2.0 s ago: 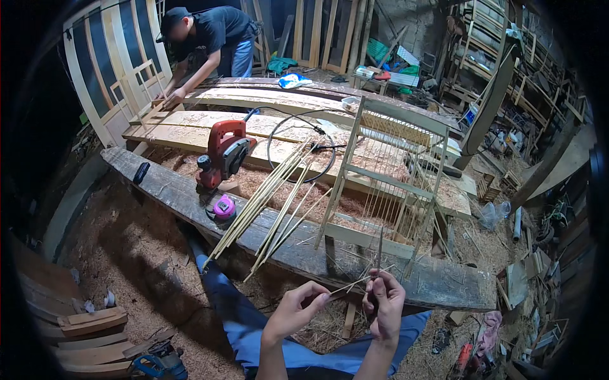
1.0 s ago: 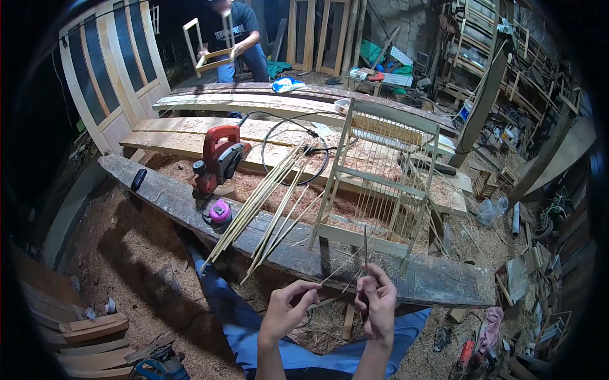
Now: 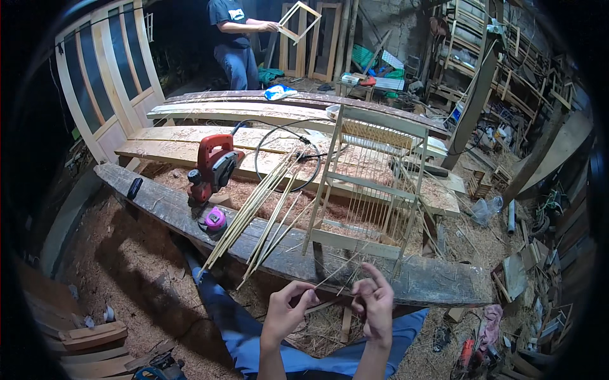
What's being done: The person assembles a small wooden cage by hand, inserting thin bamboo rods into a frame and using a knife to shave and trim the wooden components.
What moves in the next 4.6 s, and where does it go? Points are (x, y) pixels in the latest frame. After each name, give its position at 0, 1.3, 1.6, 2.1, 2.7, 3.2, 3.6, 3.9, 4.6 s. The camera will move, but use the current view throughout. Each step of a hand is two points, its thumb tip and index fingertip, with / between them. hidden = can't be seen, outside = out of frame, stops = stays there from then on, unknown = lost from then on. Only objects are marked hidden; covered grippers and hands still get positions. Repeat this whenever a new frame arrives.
black-handled knife: (362, 271) (375, 278) (332, 288) (332, 288) (327, 288) (381, 283) (355, 283) (402, 268) (379, 270)
thin bamboo rod: (335, 272) (341, 280) (349, 271) (352, 272) (349, 275) (341, 277) (357, 284) (337, 278) (359, 284)
right hand: (370, 277)/(365, 268) (375, 279)/(372, 271) (338, 288)/(334, 280) (335, 290)/(330, 283) (329, 293)/(326, 282) (381, 281)/(378, 270) (355, 285)/(352, 281) (402, 277)/(399, 268) (374, 284)/(376, 276)

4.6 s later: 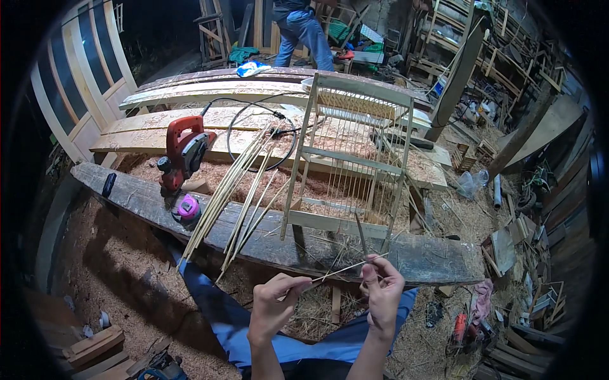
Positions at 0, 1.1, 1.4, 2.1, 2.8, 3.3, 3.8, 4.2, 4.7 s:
black-handled knife: (364, 252) (306, 273) (351, 264) (364, 259) (309, 272) (309, 273) (312, 282) (318, 282) (303, 289)
thin bamboo rod: (344, 269) (327, 261) (336, 268) (341, 271) (352, 263) (356, 261) (359, 258) (354, 259) (325, 269)
right hand: (361, 268)/(362, 259) (313, 284)/(315, 262) (350, 268)/(350, 258) (366, 264)/(360, 257) (315, 284)/(312, 274) (313, 286)/(314, 273) (312, 293)/(318, 273) (319, 290)/(352, 245) (305, 300)/(323, 259)

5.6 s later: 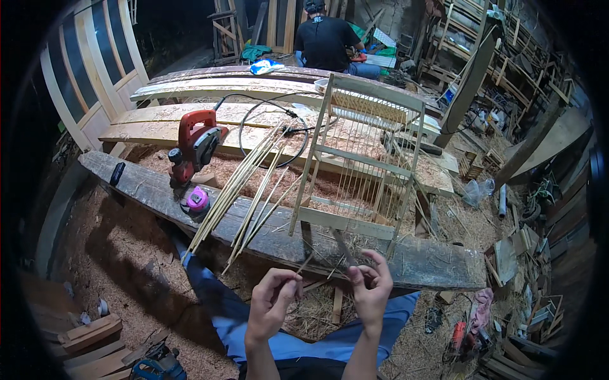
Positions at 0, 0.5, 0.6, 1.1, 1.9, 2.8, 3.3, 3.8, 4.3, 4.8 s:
black-handled knife: (351, 260) (303, 283) (301, 282) (312, 289) (316, 290) (334, 284) (312, 292) (375, 269) (322, 286) (356, 268)
thin bamboo rod: (304, 265) (314, 266) (318, 266) (337, 265) (311, 266) (313, 267) (342, 259) (304, 268) (334, 258) (314, 267)
left hand: (296, 284)/(299, 279) (299, 281)/(307, 277) (307, 283)/(313, 278) (314, 292)/(322, 285) (300, 279)/(307, 280) (304, 280)/(310, 280) (313, 288)/(322, 290) (290, 286)/(294, 296) (305, 287)/(312, 290) (298, 282)/(304, 287)
right hand: (348, 268)/(363, 253) (306, 293)/(320, 280) (307, 291)/(321, 279) (318, 293)/(333, 284) (315, 297)/(334, 288) (332, 289)/(349, 282) (312, 299)/(332, 291) (368, 274)/(383, 274) (321, 292)/(344, 285) (353, 274)/(369, 272)

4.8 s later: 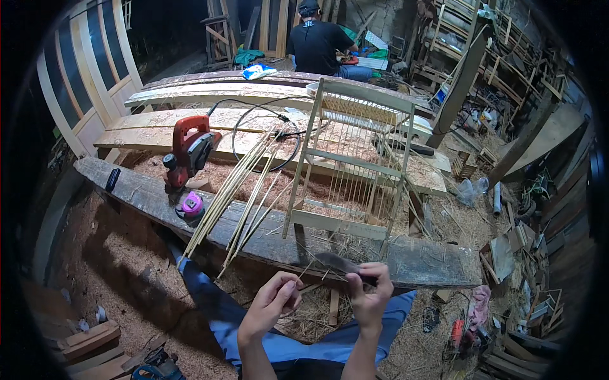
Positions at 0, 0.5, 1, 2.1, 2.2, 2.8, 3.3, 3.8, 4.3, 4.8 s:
black-handled knife: (349, 268) (413, 247) (406, 250) (406, 266) stops
thin bamboo rod: (308, 268) (360, 277) (372, 267) (315, 215) (314, 215) (316, 215) (314, 215) stops
left hand: (293, 283)/(299, 289) (354, 278)/(356, 278) (359, 258)/(358, 261) (310, 200)/(306, 191) (312, 198)/(309, 190) (317, 195)/(317, 192) (314, 194)/(315, 191) (315, 194)/(315, 189) (314, 192)/(315, 189) (313, 197)/(314, 189)
right hand: (347, 274)/(363, 272) (404, 266)/(411, 259) (403, 263)/(409, 262) (311, 252)/(313, 242) (310, 252)/(313, 243) (310, 253)/(313, 243) (310, 253)/(312, 242) (309, 252)/(312, 243) (321, 222)/(326, 214) (315, 168)/(324, 171)

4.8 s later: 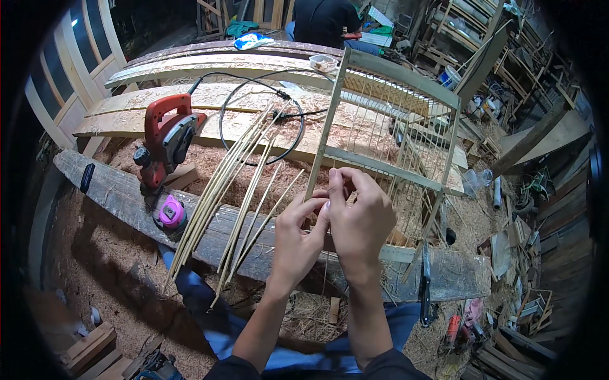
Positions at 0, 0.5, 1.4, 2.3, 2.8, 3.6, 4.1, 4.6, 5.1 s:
thin bamboo rod: (330, 228) (328, 231) (327, 230) (332, 223) (330, 219) (330, 214) (332, 217) stops
left hand: (329, 209)/(329, 197) (330, 210)/(330, 197) (329, 215)/(330, 204) (332, 218)/(332, 209) (329, 220)/(331, 211) (327, 224)/(330, 214) (330, 228)/(332, 214) stops
right hand: (336, 173)/(345, 175) (340, 168)/(346, 172) (339, 169)/(343, 175) (340, 178)/(344, 188) (337, 180)/(340, 189) (342, 174)/(344, 182) (342, 180)/(345, 189) stops

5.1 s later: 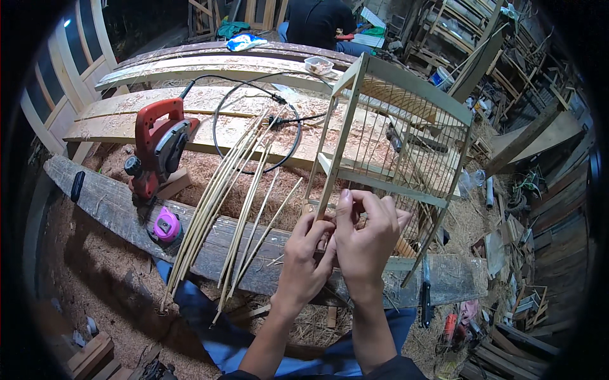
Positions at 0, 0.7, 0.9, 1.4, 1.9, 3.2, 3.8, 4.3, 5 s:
wooden cage frame with bamboo bars: (390, 179) (390, 179) (386, 178) (389, 179) (394, 184) (427, 204) (438, 208) stops
thin bamboo rod: (340, 226) (345, 201) (341, 199) (347, 185) (347, 177) (383, 201) (433, 164) (434, 163) (438, 168)
left hand: (334, 240)/(334, 226) (326, 232)/(322, 199) (330, 231)/(305, 191) (329, 222)/(306, 192) (328, 255)/(309, 233) (368, 223)/(365, 222) (359, 240)/(371, 220) (368, 245)/(371, 212) (365, 247)/(375, 226)
right hand: (347, 192)/(349, 201) (348, 207)/(354, 203) (359, 204)/(361, 201) (410, 226)/(440, 210) (419, 245)/(444, 235) (409, 245)/(426, 222) (415, 184)/(426, 179) (426, 181)/(427, 191) (424, 187)/(426, 196)

